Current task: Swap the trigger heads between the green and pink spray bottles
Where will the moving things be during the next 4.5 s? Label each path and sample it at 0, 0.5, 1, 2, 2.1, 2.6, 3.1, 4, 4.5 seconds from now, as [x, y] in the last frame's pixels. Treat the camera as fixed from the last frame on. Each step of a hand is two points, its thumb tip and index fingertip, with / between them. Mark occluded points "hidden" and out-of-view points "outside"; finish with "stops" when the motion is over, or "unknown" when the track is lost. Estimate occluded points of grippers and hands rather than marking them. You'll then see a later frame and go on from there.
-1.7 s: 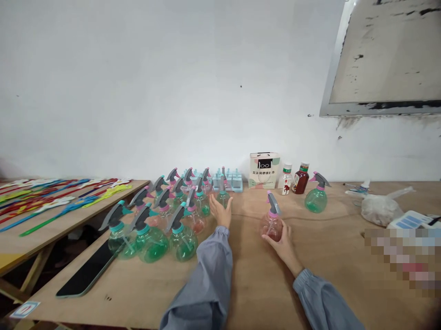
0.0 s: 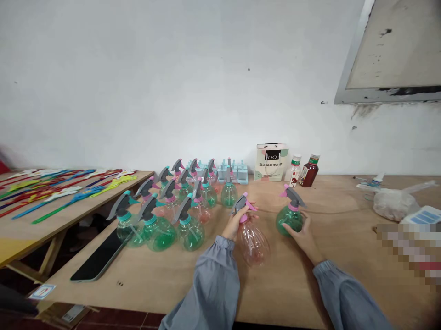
pink spray bottle with pink trigger: [252, 238] [252, 242] [253, 240] [254, 240] [251, 235] [225, 213] [227, 210] stops
green spray bottle with pink trigger: [290, 217] [281, 220] [281, 221] [281, 221] [281, 221] [281, 222] [281, 223] [282, 224] [271, 232]
left hand: [249, 205]/[253, 202] [250, 213]/[253, 213] [245, 210]/[246, 209] [245, 213]/[244, 213] [243, 211]/[243, 210] [233, 195]/[229, 194] [235, 209]/[228, 203] stops
right hand: [284, 223]/[298, 211] [274, 227]/[285, 213] stops

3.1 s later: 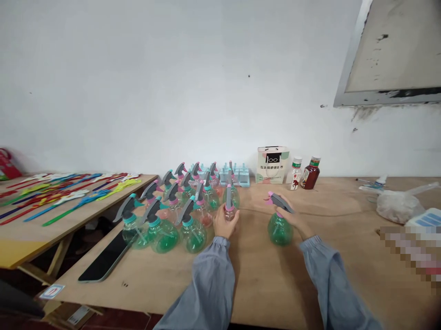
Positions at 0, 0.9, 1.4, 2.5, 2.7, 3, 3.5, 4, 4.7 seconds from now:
green spray bottle with pink trigger: [282, 225] [283, 226] [272, 234] [265, 241] [266, 246] [263, 246] [262, 242] [260, 245] [323, 229]

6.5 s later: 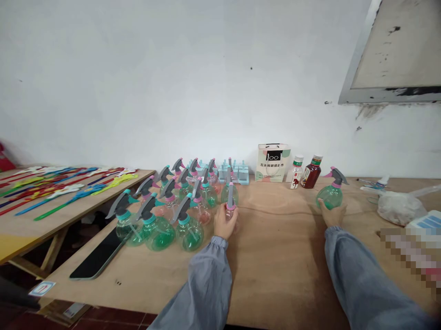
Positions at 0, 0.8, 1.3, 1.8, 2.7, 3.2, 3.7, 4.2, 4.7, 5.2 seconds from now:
green spray bottle with teal trigger: [233, 191] [233, 191] [233, 191] [233, 191] [235, 203] stops
pink spray bottle with pink trigger: [230, 209] [265, 228] [272, 235] [270, 236] [268, 248] [264, 248] [265, 251] [262, 249] stops
left hand: [234, 209]/[231, 206] [271, 242]/[264, 215] [282, 259]/[266, 220] [239, 193]/[222, 182] [238, 210]/[228, 196] stops
right hand: [317, 197]/[343, 201] [278, 222]/[281, 208] [262, 212]/[263, 194] [265, 219]/[263, 201] [276, 209]/[261, 205] [276, 210]/[263, 209] [263, 217]/[260, 215] stops

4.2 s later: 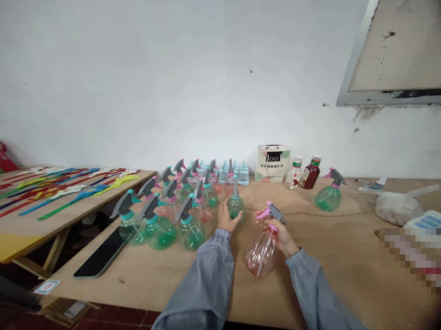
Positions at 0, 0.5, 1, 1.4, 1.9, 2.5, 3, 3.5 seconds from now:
pink spray bottle with pink trigger: [263, 247] [260, 245] [261, 245] [264, 248] [272, 244] [268, 247] stops
left hand: [240, 212]/[229, 197] [240, 212]/[229, 197] [241, 211]/[228, 197] [241, 208]/[241, 204] [236, 212]/[234, 206] [233, 209]/[229, 204] stops
right hand: [264, 219]/[260, 215] [263, 218]/[260, 214] [262, 218]/[260, 213] [263, 213]/[259, 210] [277, 217]/[278, 211] [274, 220]/[274, 215] [275, 221]/[275, 213] [273, 220]/[270, 210]

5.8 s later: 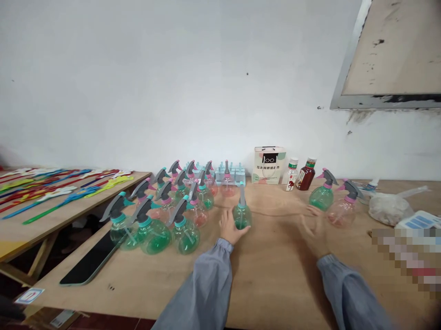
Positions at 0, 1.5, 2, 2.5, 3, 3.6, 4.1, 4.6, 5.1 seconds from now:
green spray bottle with teal trigger: [242, 213] [267, 245] [271, 242] [274, 243] [270, 242] [270, 241] [269, 241] [267, 247] [265, 242]
pink spray bottle with pink trigger: [227, 183] [231, 213] stops
left hand: [248, 227]/[234, 207] [240, 224]/[241, 211] stops

